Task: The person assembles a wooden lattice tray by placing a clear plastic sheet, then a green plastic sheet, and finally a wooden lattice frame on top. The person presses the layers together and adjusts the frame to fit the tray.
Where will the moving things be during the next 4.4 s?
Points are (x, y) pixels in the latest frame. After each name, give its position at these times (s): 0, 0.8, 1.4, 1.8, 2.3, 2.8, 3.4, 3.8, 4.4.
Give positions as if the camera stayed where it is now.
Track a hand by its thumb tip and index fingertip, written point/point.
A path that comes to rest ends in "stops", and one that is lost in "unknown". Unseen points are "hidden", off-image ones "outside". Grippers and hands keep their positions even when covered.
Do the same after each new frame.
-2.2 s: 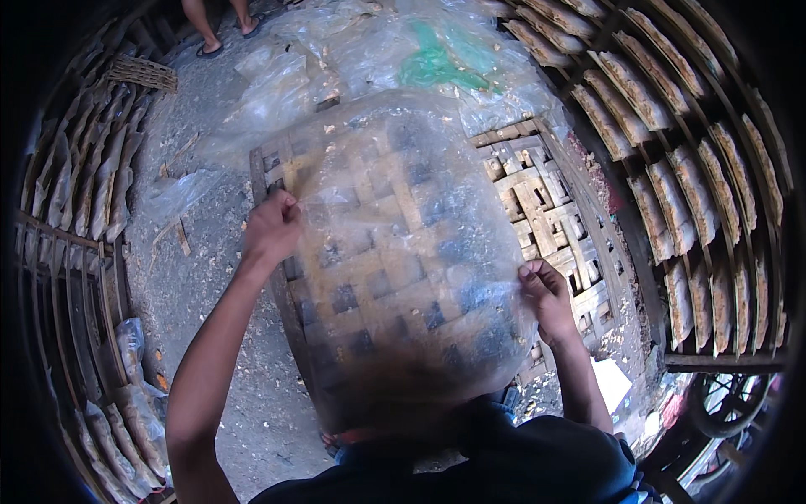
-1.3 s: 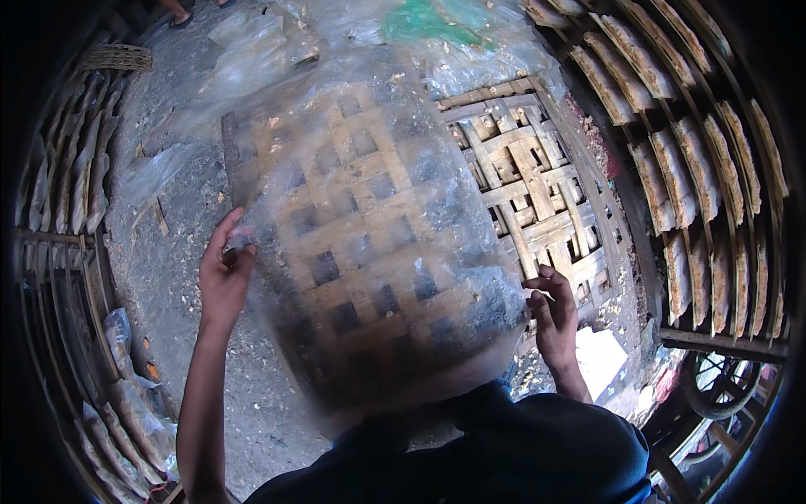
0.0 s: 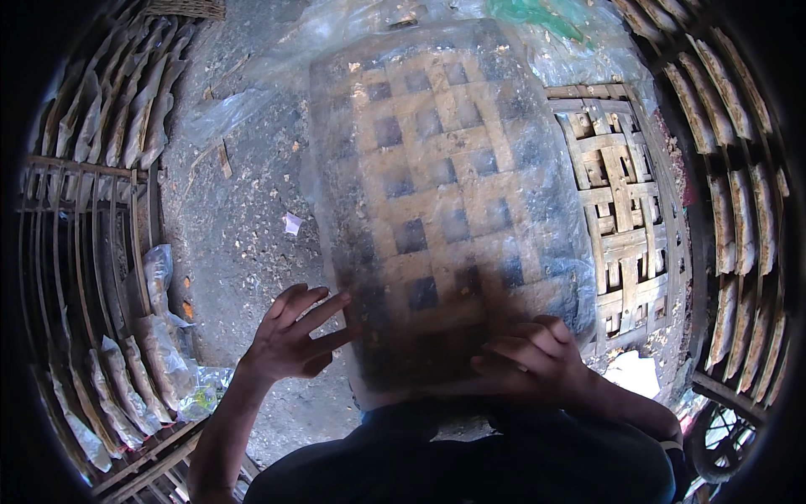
large clear plastic sheet: (447, 208) (446, 204) (431, 215) (410, 207) (421, 197) (432, 188) (429, 197) (423, 196) (446, 194)
left hand: (326, 343)/(349, 333) (375, 352)/(386, 338) (313, 225)/(323, 215) (221, 189)/(208, 174) (341, 167)/(334, 123) (331, 135)/(320, 108) (306, 164)/(313, 166) (297, 161)/(291, 152) (323, 162)/(312, 151)
right hand: (495, 376)/(484, 358) (422, 394)/(416, 388) (433, 420)/(421, 420) (434, 427)/(413, 422) (454, 339)/(445, 298) (450, 352)/(444, 306) (521, 197)/(538, 155) (528, 179)/(531, 151) (559, 220)/(557, 188)

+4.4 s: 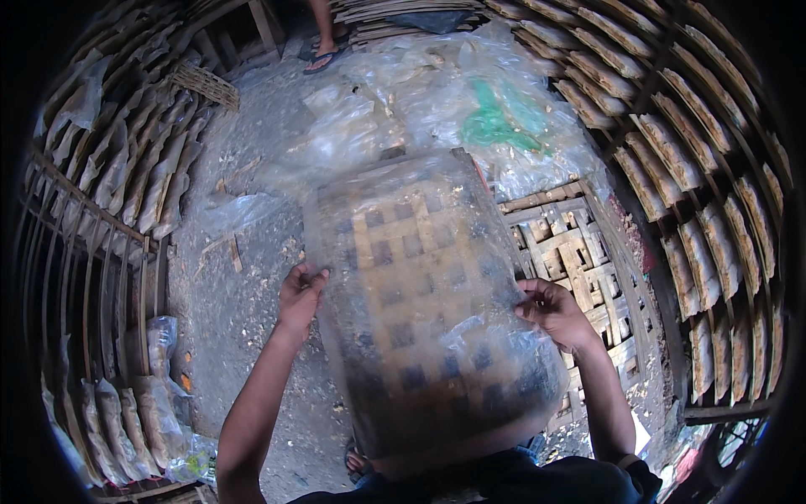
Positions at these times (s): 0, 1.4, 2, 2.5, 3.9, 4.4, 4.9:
large clear plastic sheet: (426, 302) (449, 311) stops
wide-weave wooden lattice frame: (573, 275) (573, 275) (573, 275) (576, 287) (615, 278) (600, 277) (665, 234)
left hand: (326, 274)/(316, 263) (287, 289)/(276, 267) (296, 293)/(284, 266) (296, 300)/(284, 273) (285, 286)/(271, 263) (280, 288)/(264, 263) (295, 226)/(284, 187)
right hand: (518, 313)/(517, 288) (543, 362)/(551, 338) (537, 371)/(552, 341) (547, 369)/(551, 352) (670, 287)/(684, 296) (629, 217)/(639, 215) (718, 217)/(714, 206)

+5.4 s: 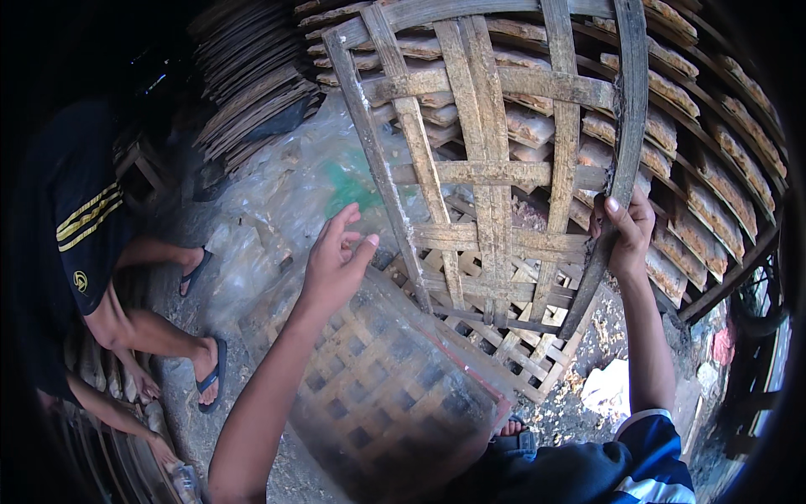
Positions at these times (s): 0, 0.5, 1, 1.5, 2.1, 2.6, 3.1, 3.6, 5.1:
wide-weave wooden lattice frame: (489, 170) (508, 206) (541, 225) (545, 225) (550, 228) (539, 230) (534, 236) (531, 228) (457, 151)
left hand: (372, 241)/(354, 205) (425, 244)/(407, 232) (447, 259)/(436, 241) (442, 257)/(435, 243) (447, 275)/(432, 232) (418, 258)/(407, 228) (429, 262)/(426, 240) (430, 279)/(420, 250) (344, 194)/(343, 181)
right hand: (609, 200)/(604, 183) (604, 259)/(600, 249) (621, 276)/(614, 263) (621, 280)/(616, 272) (616, 283)/(613, 277) (604, 286)/(605, 281) (578, 315)/(598, 289) (591, 302)/(600, 290) (578, 150)/(572, 144)

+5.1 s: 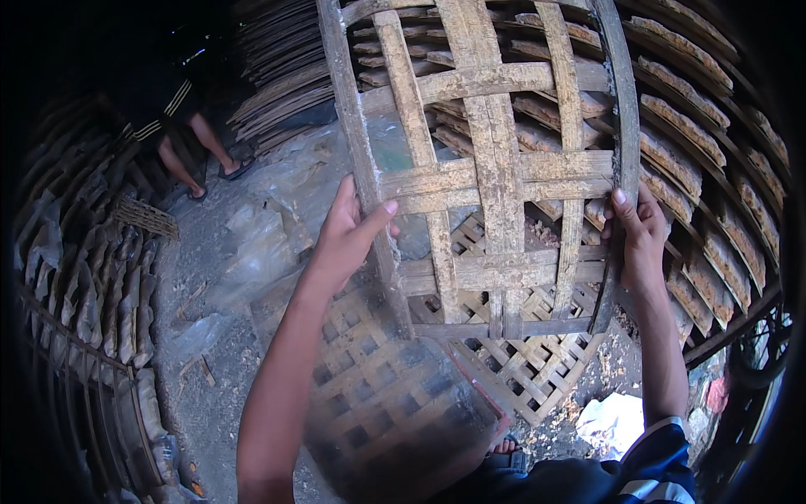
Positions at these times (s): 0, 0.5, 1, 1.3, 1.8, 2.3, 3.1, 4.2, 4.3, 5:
wide-weave wooden lattice frame: (497, 170) (538, 205) (570, 229) (576, 242) (461, 250) (354, 367) (360, 376) (356, 353) stops
stained brownish translucent plastic sheet: hidden hidden hidden hidden hidden hidden hidden (450, 202) (449, 197) (428, 189)
left hand: (390, 195)/(388, 182) (411, 252)/(413, 225) (459, 254)/(446, 226) (470, 249)/(460, 229) (332, 255)/(337, 249) (292, 425)/(292, 424) (307, 430)/(288, 435) (484, 335)/(480, 306) (484, 333)/(479, 309) (481, 336)/(471, 329)
right hand: (615, 187)/(609, 180) (619, 252)/(612, 257) (624, 291)/(620, 290) (622, 306)/(618, 308) (587, 266)/(575, 270) (436, 339)/(443, 330) (437, 361)/(448, 338) (467, 229)/(465, 210) (463, 225)/(461, 205) (443, 192)/(437, 186)

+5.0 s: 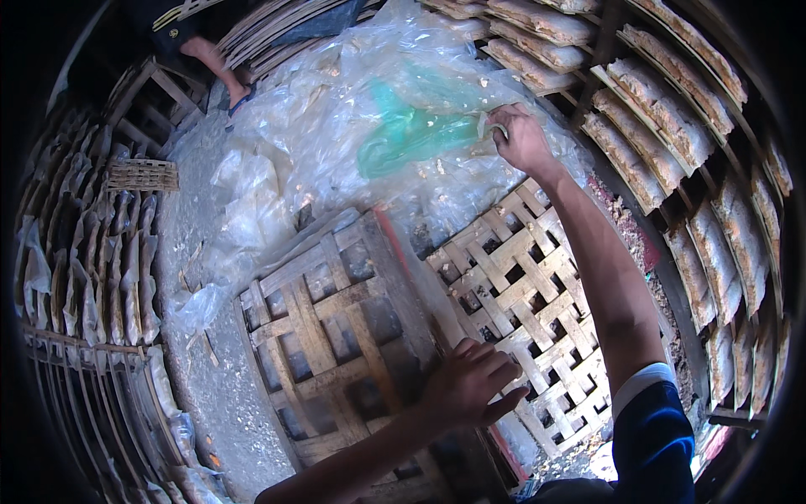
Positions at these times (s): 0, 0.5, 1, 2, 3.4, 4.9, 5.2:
stained brownish translucent plastic sheet: (476, 126) (557, 82) (738, 210) (746, 393) (660, 385) (591, 354) (571, 377)
left hand: (523, 389)/(513, 374) (517, 369)/(516, 356) (602, 268)/(609, 125) (662, 279)/(668, 232) (545, 294)/(547, 279) (532, 331)/(514, 314) (573, 310)/(582, 288)
right hand: (498, 134)/(489, 124) (590, 53)/(590, 40) unknown

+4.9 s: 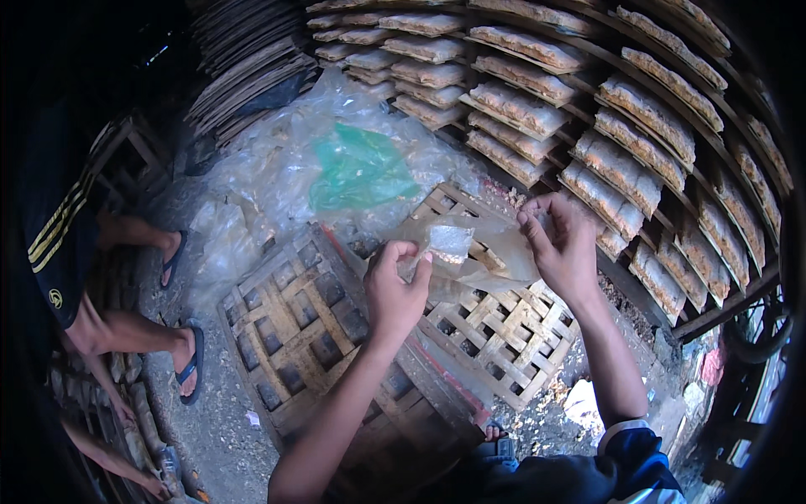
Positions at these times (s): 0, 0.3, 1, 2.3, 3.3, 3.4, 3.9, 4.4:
stained brownish translucent plastic sheet: (476, 258) (456, 265) (443, 235) (471, 228) (494, 203) (495, 196) (479, 202) (479, 205)
left hand: (430, 258)/(414, 249) (435, 216)/(434, 200) (381, 269)/(358, 224) (450, 216)/(446, 212) (415, 192)/(413, 182) (422, 184)/(419, 174) (531, 127)/(531, 102) (504, 126)/(506, 102)
right hand: (524, 219)/(529, 214) (477, 249)/(487, 194) (503, 232)/(499, 231) (485, 192)/(488, 185) (600, 160)/(596, 159) (606, 165)/(602, 164) (533, 142)/(542, 98) (586, 122)/(587, 112)

